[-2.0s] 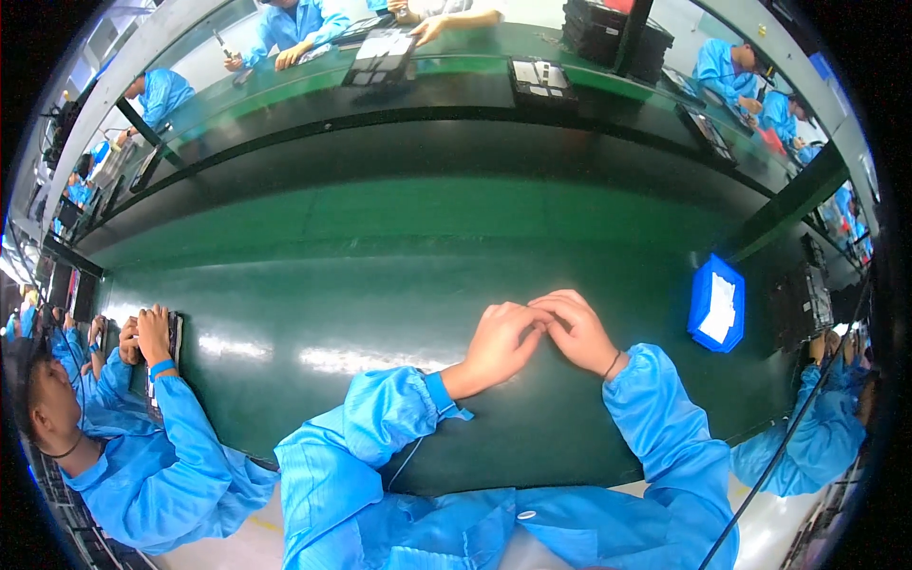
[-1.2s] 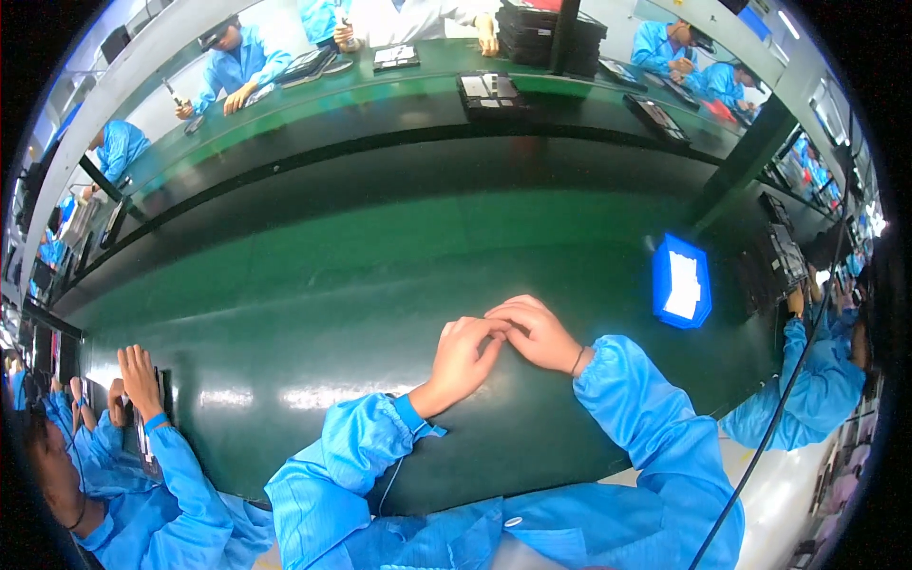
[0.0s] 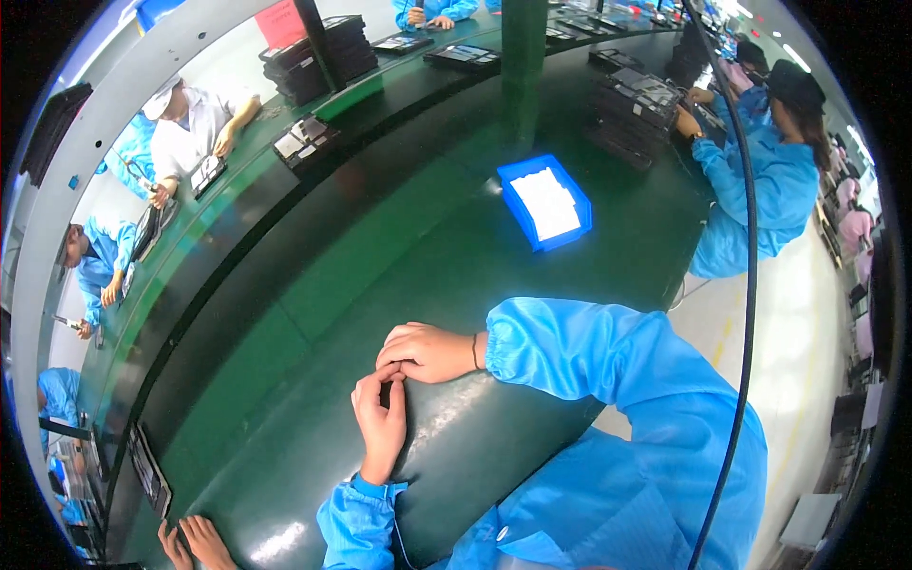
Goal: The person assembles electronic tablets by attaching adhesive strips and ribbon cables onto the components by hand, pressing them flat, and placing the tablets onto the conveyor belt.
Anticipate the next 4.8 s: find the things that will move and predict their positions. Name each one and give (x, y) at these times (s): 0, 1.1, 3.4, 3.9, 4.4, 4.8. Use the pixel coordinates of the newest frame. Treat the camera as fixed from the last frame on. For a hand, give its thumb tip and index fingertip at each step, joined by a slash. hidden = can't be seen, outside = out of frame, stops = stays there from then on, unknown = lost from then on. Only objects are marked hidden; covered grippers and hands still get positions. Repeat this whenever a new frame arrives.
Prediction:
left hand: (397, 383)/(396, 372) (410, 376)/(406, 361) stops
right hand: (397, 373)/(386, 371) (413, 360)/(392, 360) (414, 358)/(392, 359) unknown

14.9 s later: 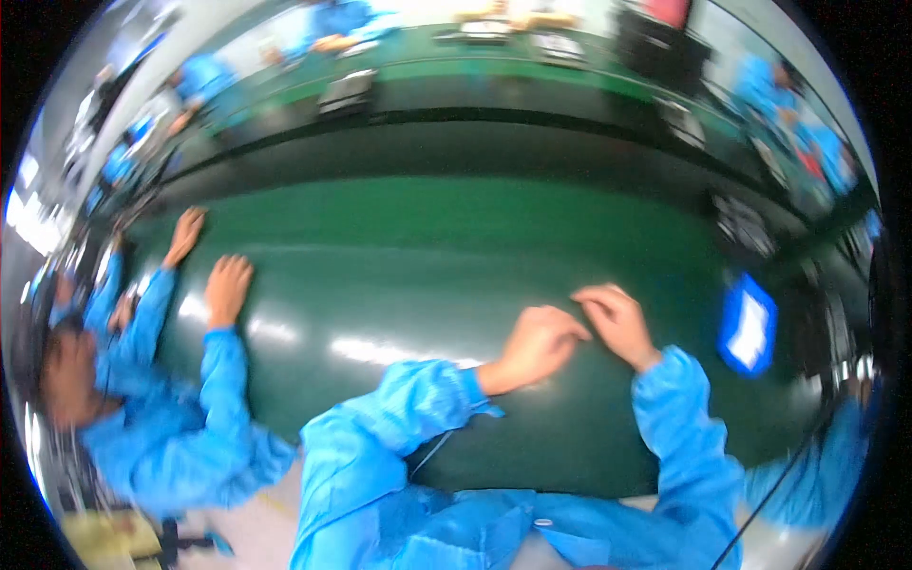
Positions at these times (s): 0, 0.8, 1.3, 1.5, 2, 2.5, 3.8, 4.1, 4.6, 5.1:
open tablet assembly: (742, 225) (708, 231) (700, 232) (699, 232) (710, 179) (596, 334) (583, 368) stops
black ribbon cable: hidden hidden hidden hidden hidden (589, 327) (545, 460) (572, 375) stops
left hand: (571, 340)/(585, 337) (588, 335)/(595, 338) (575, 341)/(587, 338) (568, 342)/(584, 340) (571, 336)/(582, 335) (555, 411)/(522, 319) (533, 430)/(543, 433) (568, 372)/(567, 365) (563, 368)/(564, 360) (557, 358)/(569, 326)
right hand: (589, 304)/(580, 298) (716, 167)/(718, 160) (695, 230)/(693, 221) (722, 220)/(719, 215) (738, 176)/(728, 165) (636, 305)/(623, 282) (582, 399)/(587, 394) (751, 323)/(757, 318) (597, 428)/(589, 406) (595, 394)/(590, 368)

